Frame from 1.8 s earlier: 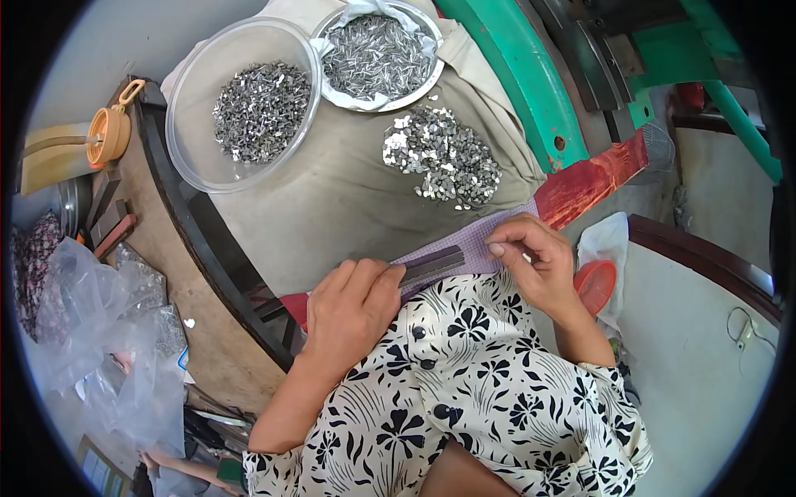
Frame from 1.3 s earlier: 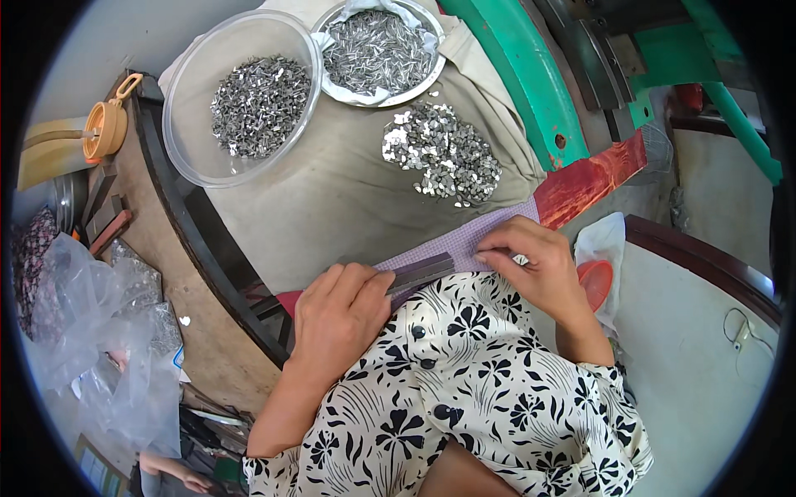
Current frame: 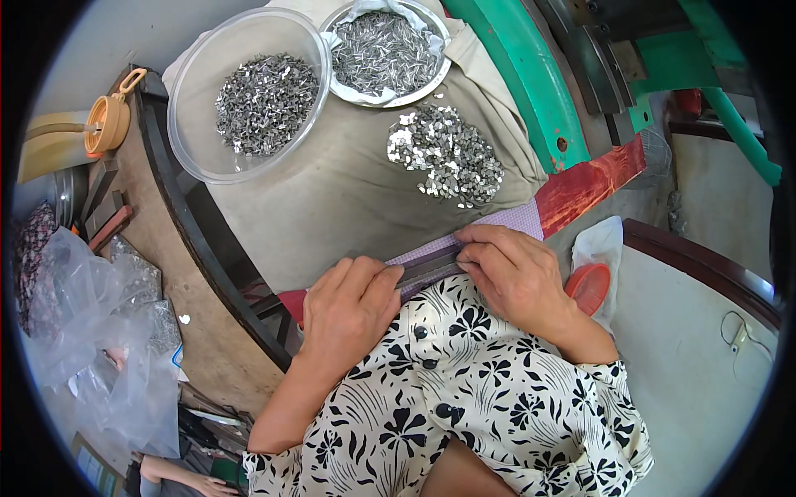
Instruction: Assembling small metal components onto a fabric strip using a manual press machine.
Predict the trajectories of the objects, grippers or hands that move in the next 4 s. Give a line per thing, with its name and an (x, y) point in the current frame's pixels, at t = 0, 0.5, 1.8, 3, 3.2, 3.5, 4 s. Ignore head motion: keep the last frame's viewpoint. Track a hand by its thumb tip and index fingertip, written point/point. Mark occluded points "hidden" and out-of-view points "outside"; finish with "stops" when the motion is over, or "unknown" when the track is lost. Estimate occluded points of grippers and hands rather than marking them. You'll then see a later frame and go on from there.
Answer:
slotted dark metal jig bar: (425, 270) (420, 265) (637, 159) (598, 80) (596, 77) (593, 78) (585, 77)
flat dark metal cover strip: (427, 261) (421, 260) (639, 159) (600, 77) (597, 74) (594, 75) (588, 77)
left hand: (389, 294)/(395, 271) (384, 293)/(390, 270) (624, 111)/(623, 110) (576, 125)/(611, 97) (580, 129)/(610, 97) (579, 129)/(611, 102) (560, 118)/(561, 26)
right hand: (468, 267)/(468, 257) (460, 269)/(456, 245) (631, 192)/(645, 187) (606, 82)/(602, 64) (601, 71)/(598, 65) (599, 68)/(593, 59) (765, 205)/(768, 193)

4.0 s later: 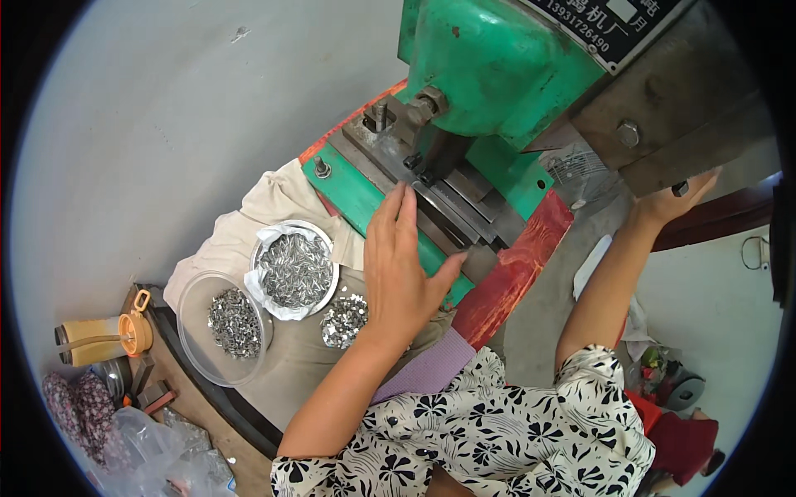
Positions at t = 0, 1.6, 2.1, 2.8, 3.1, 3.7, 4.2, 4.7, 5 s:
slotted dark metal jig bar: (453, 211) (436, 196) (437, 191) (443, 207) (447, 214) (449, 212) (502, 217) (548, 252) (368, 313)
flat dark metal cover strip: (455, 209) (436, 195) (437, 190) (443, 205) (447, 212) (448, 213) (497, 219) (543, 256) (340, 331)
left hand: (450, 254)/(407, 186) (451, 207)/(404, 143) (450, 205)/(402, 141) (453, 229)/(408, 166) (461, 242)/(412, 178) (451, 258)/(412, 189) (453, 306)/(449, 274) (451, 318)/(444, 281) (322, 327)/(331, 299)
right hand: (708, 166)/(708, 143) (739, 110)/(736, 101) unknown

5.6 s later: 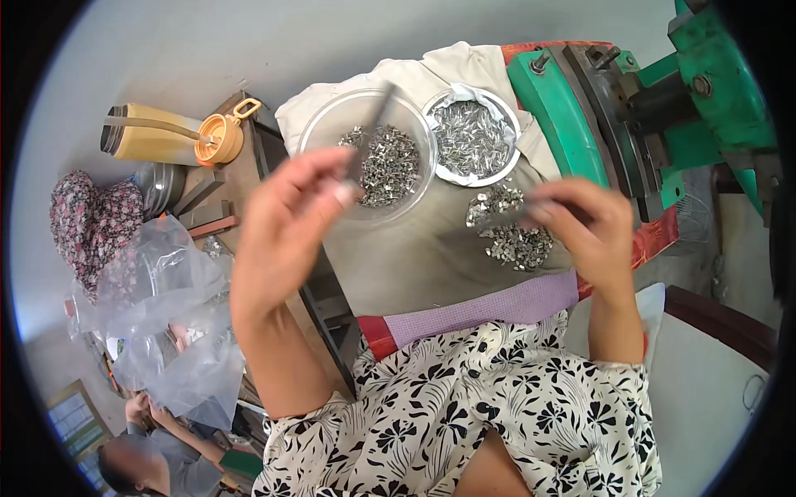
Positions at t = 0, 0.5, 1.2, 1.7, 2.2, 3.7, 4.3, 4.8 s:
slotted dark metal jig bar: (371, 134) (503, 301) (488, 302) (488, 302) (488, 302) (488, 302) (488, 302) (482, 308)
flat dark metal cover strip: (507, 217) (583, 266) (592, 258) stops
left hand: (349, 198)/(352, 163) (479, 319)/(482, 300) (446, 287)/(462, 267) (456, 256)/(461, 245) (446, 279)/(445, 270) (441, 288)/(441, 279) (444, 297)/(445, 289) (459, 323)/(460, 312)
right hand: (533, 209)/(528, 194) (604, 251)/(612, 240) (509, 273)/(501, 255) (484, 262)/(488, 253) (485, 265)/(494, 258) (483, 255)/(486, 250) (496, 316)/(496, 309) (503, 313)/(501, 306)

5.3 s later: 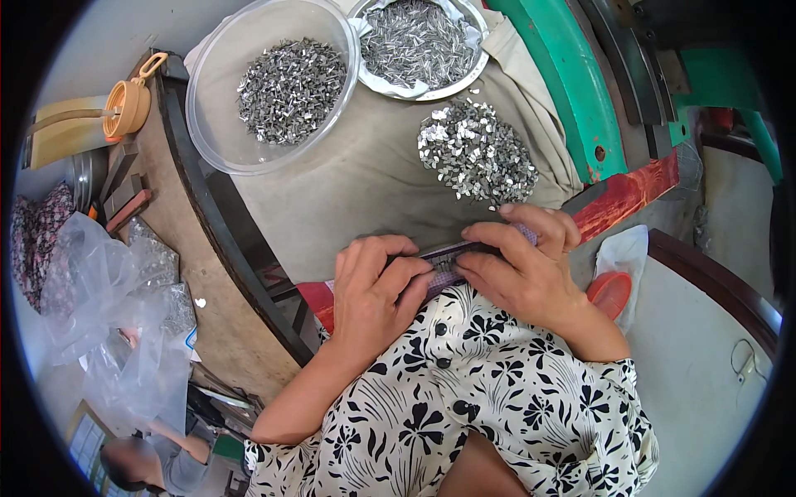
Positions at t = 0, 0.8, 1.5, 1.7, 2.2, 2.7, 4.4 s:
slotted dark metal jig bar: (445, 265) (457, 259) (461, 255) (473, 251) (455, 258) stops
left hand: (423, 282)/(420, 266) (436, 281)/(433, 256) (430, 276)/(429, 261) (439, 274)/(444, 259) (424, 248)/(427, 236) (401, 229)/(408, 213) (434, 277)/(437, 268)
right hand: (467, 272)/(470, 261) (462, 208)/(466, 197) (478, 214)/(476, 200) (503, 218)/(503, 203) (479, 214)/(478, 202) (478, 251)/(484, 245) (478, 267)/(474, 255)

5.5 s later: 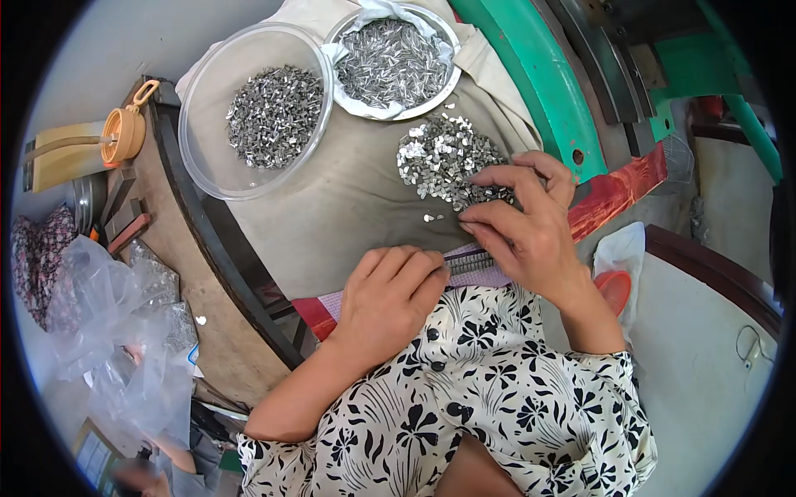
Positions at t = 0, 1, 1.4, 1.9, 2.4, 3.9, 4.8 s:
slotted dark metal jig bar: (463, 263) (449, 268) (449, 268) (445, 269) (445, 269) (469, 264) (464, 264)
left hand: (436, 281)/(441, 276) (433, 290)/(424, 265) (419, 277)/(421, 258) (423, 257)/(422, 250) (407, 248)/(404, 237) (445, 279)/(444, 270) (450, 284)/(444, 266)
right hand: (473, 227)/(473, 216) (462, 241)/(456, 230) (452, 226)/(453, 218) (450, 223)/(455, 214) (472, 274)/(473, 265) (473, 225)/(473, 217) (482, 254)/(481, 244)

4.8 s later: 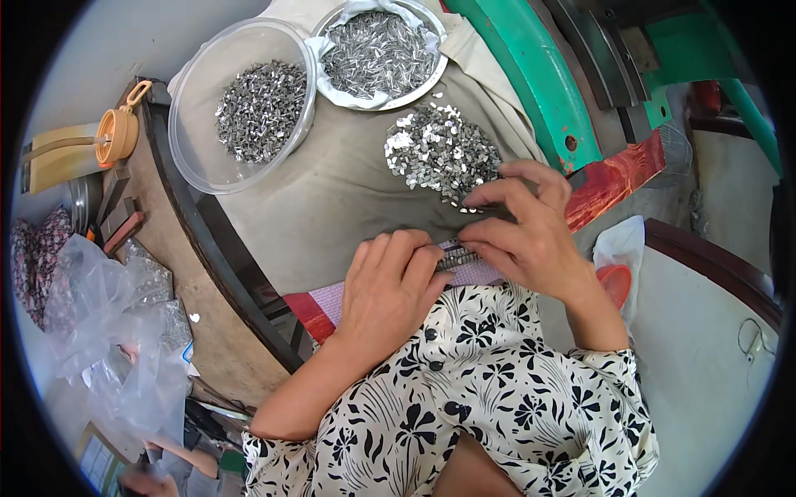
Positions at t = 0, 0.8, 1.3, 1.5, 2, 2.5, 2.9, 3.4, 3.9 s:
slotted dark metal jig bar: (455, 256) (467, 252) (468, 255) (466, 255) (479, 249) (446, 258) stops
left hand: (442, 277)/(435, 258) (453, 275)/(457, 262) (455, 277)/(453, 257) (454, 276)/(453, 257) (462, 281)/(467, 261) (406, 234)/(403, 231) (411, 229)/(408, 226) (409, 230)/(412, 215) (409, 225)/(412, 211)
right hand: (475, 246)/(473, 235) (491, 265)/(486, 253) (464, 222)/(457, 211) (460, 224)/(455, 214) (496, 268)/(489, 256) (480, 225)/(473, 216) (475, 235)/(477, 226) (488, 272)/(484, 259) (477, 280)/(466, 269)

